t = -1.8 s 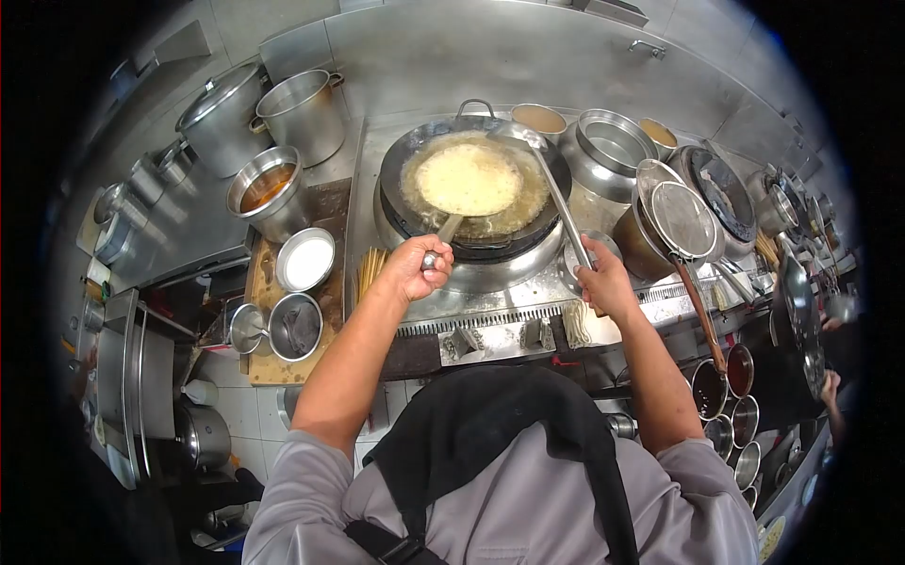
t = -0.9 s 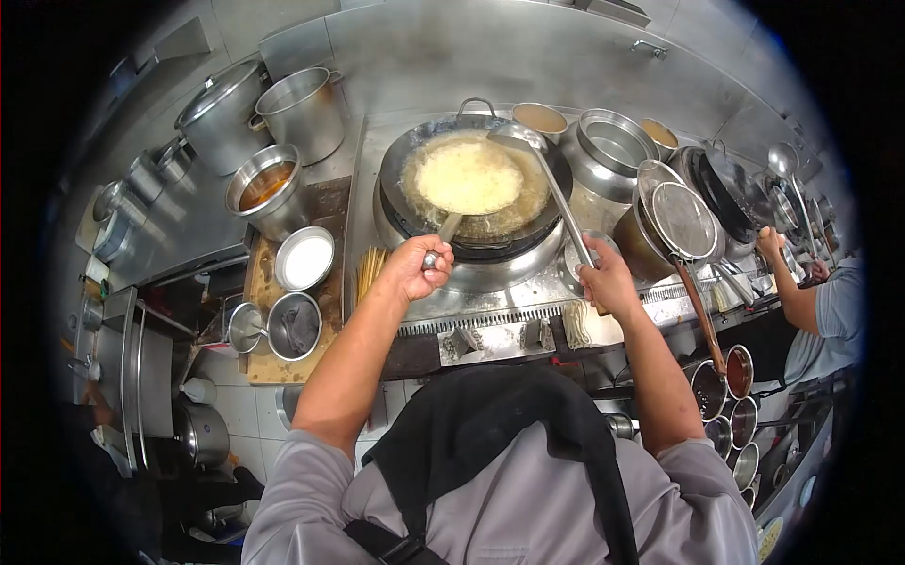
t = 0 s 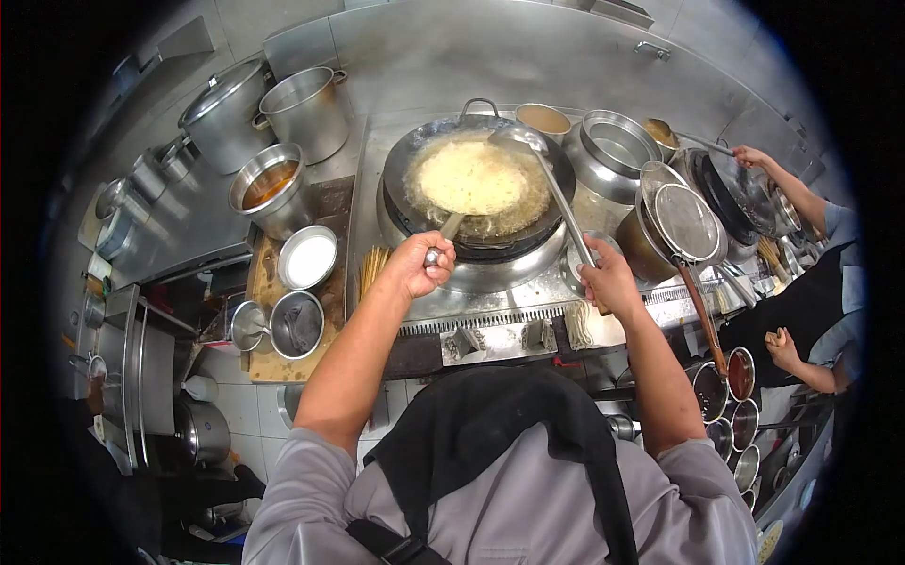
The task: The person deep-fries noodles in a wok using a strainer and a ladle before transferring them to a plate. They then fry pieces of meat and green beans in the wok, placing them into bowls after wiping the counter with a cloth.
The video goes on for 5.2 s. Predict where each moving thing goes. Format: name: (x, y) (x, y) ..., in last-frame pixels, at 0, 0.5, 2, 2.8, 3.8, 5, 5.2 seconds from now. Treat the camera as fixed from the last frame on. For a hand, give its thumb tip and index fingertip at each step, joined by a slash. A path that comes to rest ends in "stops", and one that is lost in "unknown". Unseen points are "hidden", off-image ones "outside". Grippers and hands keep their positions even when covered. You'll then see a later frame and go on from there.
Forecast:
long steel ladle with wooden grip: (557, 194) (559, 191) (575, 190) (561, 199) (560, 197) (561, 171) (549, 194)
right hand: (580, 272)/(584, 241) (580, 268)/(584, 237) (588, 280)/(595, 252) (584, 269)/(586, 248) (579, 276)/(581, 255) (576, 242)/(580, 219) (556, 261)/(563, 241)

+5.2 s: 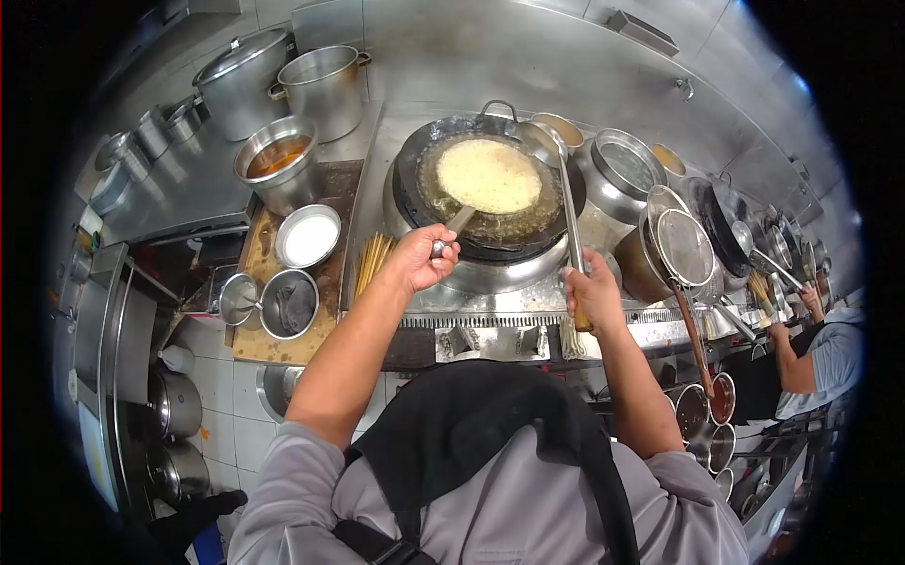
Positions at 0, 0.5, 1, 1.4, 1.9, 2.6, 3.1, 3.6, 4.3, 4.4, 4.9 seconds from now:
long steel ladle with wooden grip: (568, 203) (564, 194) (597, 231) (572, 200) (536, 192) (544, 193) (531, 197) (533, 209) (556, 196) (552, 205) (521, 208)
right hand: (568, 269)/(574, 251) (570, 258)/(575, 238) (630, 314)/(632, 282) (580, 260)/(586, 239) (550, 250)/(554, 225) (583, 271)/(583, 236) (570, 268)/(572, 237) (566, 279)/(567, 253) (569, 268)/(573, 249) (561, 275)/(566, 254) (564, 276)/(561, 243)

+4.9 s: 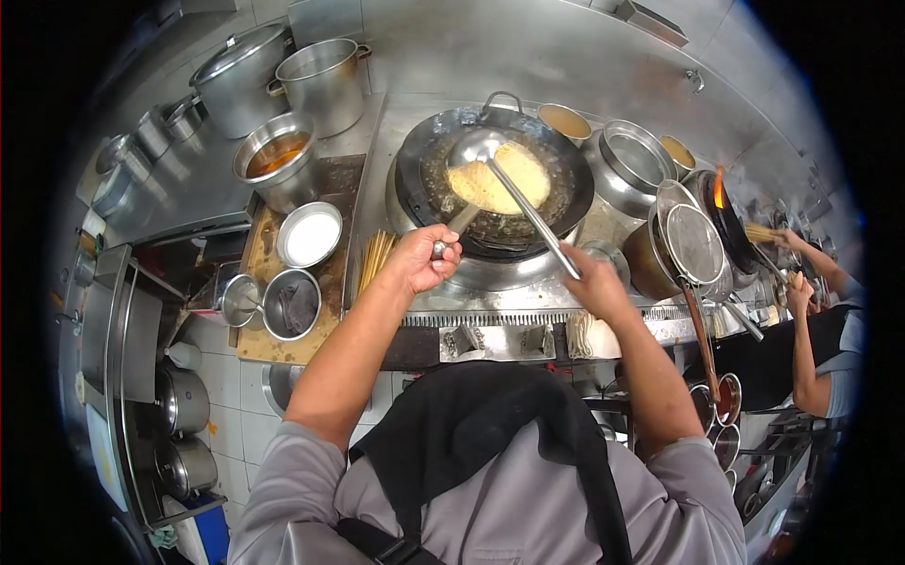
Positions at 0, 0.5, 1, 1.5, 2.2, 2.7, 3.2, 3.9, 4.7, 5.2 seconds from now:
long steel ladle with wooden grip: (526, 206) (565, 206) (565, 219) (610, 218) (542, 213) (548, 191) (541, 203) (553, 225) (523, 205) (575, 199)
right hand: (571, 278)/(568, 243) (596, 304)/(598, 271) (614, 306)/(609, 274) (674, 276)/(657, 240) (536, 282)/(543, 266) (554, 264)/(559, 242) (588, 285)/(584, 245) (584, 311)/(583, 284) (561, 277)/(559, 240) (629, 279)/(624, 246)

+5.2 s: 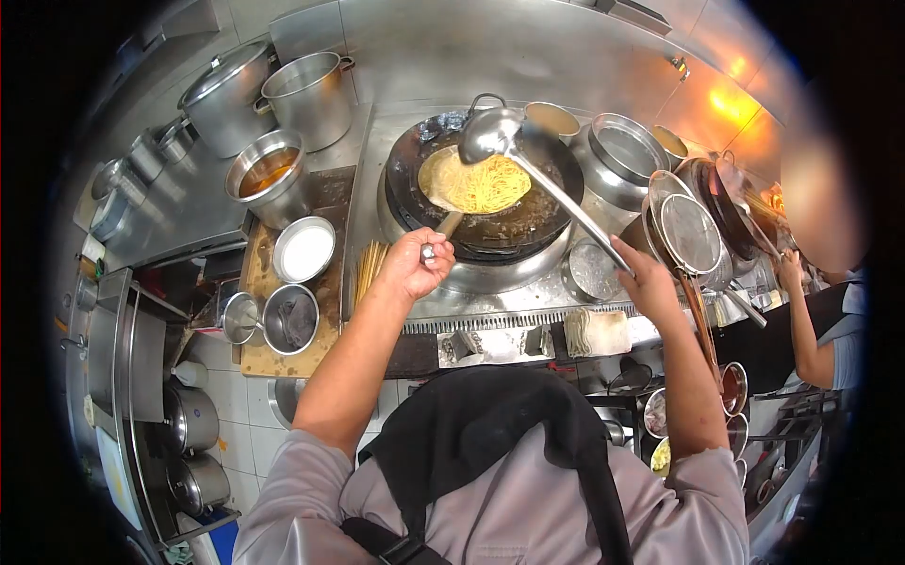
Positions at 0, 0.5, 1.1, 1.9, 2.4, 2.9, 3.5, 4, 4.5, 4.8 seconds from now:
wide metal strainer: (471, 179) (472, 179) (474, 181) (480, 183) (487, 152) (484, 162) (473, 165) (477, 178) stops
long steel ladle with wooden grip: (561, 198) (570, 230) (512, 203) (578, 195) (581, 135) (620, 153) (677, 245) (565, 232) (559, 174) (554, 223)
nest of yellow noodles: (482, 184) (475, 175) (474, 180) (484, 188) (494, 138) (486, 157) (472, 175) (478, 183) stops
left hand: (440, 237)/(436, 240) (449, 239)/(449, 244) (458, 243)/(456, 242) (464, 261)/(463, 263) (457, 252)/(468, 246) (455, 259)/(458, 252) (446, 252)/(452, 257) (453, 238)/(451, 244) stops
right hand: (622, 275)/(614, 242) (615, 311)/(615, 280) (536, 270)/(541, 244) (593, 303)/(600, 270) (606, 218)/(602, 195) (631, 254)/(631, 223) (664, 339)/(672, 315) (584, 329)/(587, 298) (594, 255)/(586, 231) (601, 272)/(577, 260)

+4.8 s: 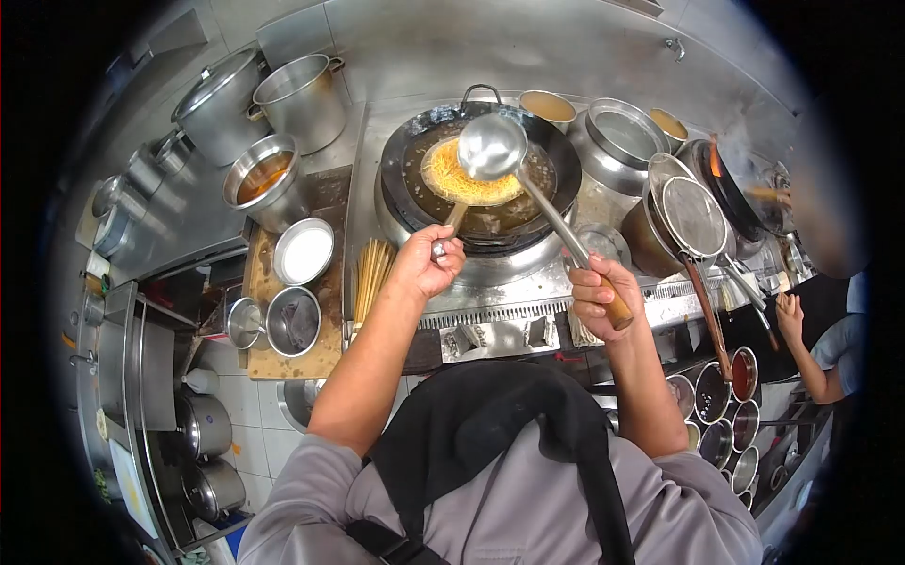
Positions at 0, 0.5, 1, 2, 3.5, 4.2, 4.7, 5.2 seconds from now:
long steel ladle with wooden grip: (547, 210) (543, 205) (541, 147) (544, 212) (549, 213) (532, 196) (561, 193) (567, 189)
right hand: (599, 259)/(573, 248) (583, 246)/(575, 245) (567, 196)/(565, 184) (590, 255)/(589, 249) (598, 255)/(590, 247) (563, 234)/(559, 227) (564, 268)/(574, 241) (573, 273)/(580, 246)

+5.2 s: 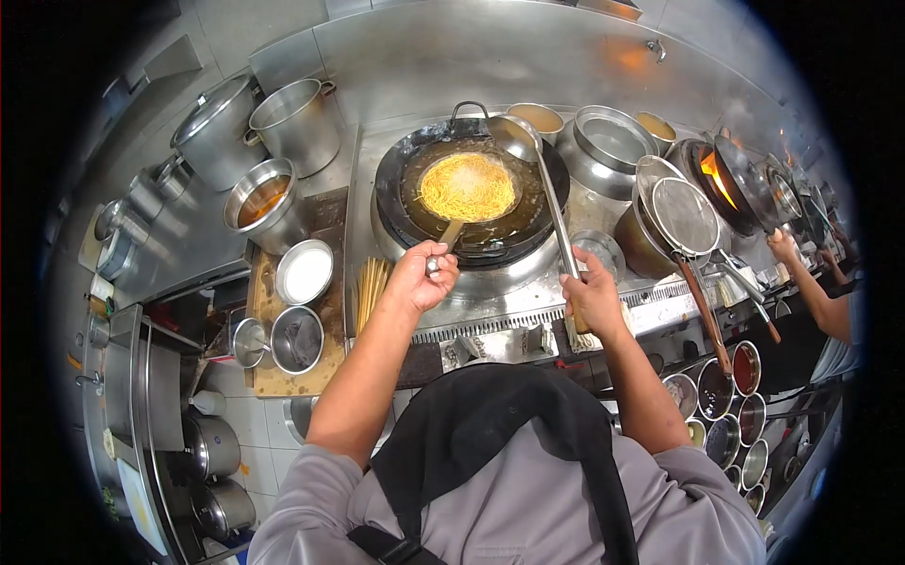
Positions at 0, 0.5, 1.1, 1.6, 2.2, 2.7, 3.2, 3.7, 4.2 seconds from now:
wide metal strainer: (465, 189) (463, 190) (462, 187) (460, 188) (444, 117) (447, 152) (442, 131) (446, 2) (471, 168)
long steel ladle with wooden grip: (552, 198) (544, 203) (517, 220) (563, 194) (544, 81) (527, 126) (614, 165) (658, 227) (655, 268)
nest of yellow noodles: (467, 186) (466, 187) (465, 187) (463, 187) (450, 114) (446, 143) (444, 121) outside (472, 173)
left hand: (443, 246)/(443, 251) (442, 243)/(444, 250) (441, 244)/(442, 253) (444, 254)/(448, 258) (421, 245)/(436, 236) (423, 255)/(437, 254) (416, 241)/(429, 237) (415, 120)/(427, 116) (440, 263)/(455, 265)
right hand: (562, 278)/(568, 252) (559, 283)/(562, 258) (558, 266)/(556, 260) (580, 288)/(584, 255) (595, 175)/(584, 148) (565, 196)/(560, 177) (627, 261)/(627, 232) (660, 324)/(665, 297) (648, 358)/(658, 331)

